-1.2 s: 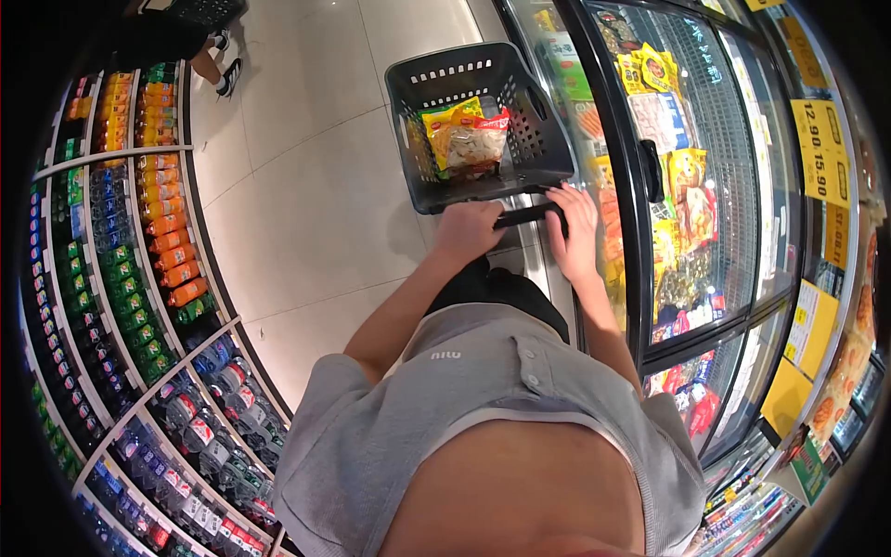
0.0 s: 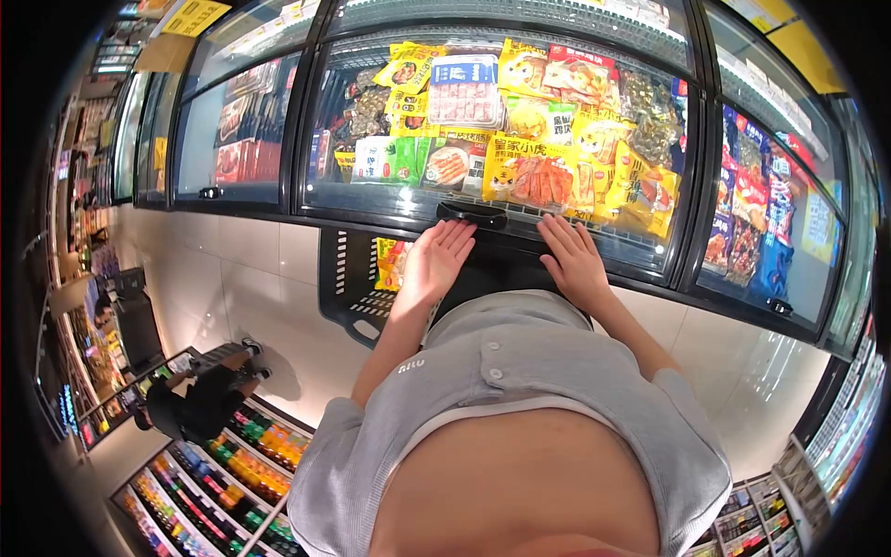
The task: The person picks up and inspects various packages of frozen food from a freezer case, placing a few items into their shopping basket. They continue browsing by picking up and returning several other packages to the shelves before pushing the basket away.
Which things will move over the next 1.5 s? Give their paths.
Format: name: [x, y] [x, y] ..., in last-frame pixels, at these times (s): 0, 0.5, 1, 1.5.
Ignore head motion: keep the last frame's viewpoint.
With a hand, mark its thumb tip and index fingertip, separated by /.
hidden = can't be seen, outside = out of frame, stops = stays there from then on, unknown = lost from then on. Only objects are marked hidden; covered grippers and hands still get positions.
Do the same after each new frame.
dark plastic shopping basket: [370, 278] [370, 278] [370, 278] [362, 310]
sliding glass freezer lid with black handle: [498, 128] [496, 101] [491, 40] [358, 186]
left hand: [437, 223]/[456, 219] [419, 177]/[463, 186] [507, 137]/[508, 119] [415, 351]/[387, 330]
right hand: [544, 260]/[542, 227] [546, 218]/[548, 186] [543, 95]/[556, 78] [426, 334]/[419, 336]

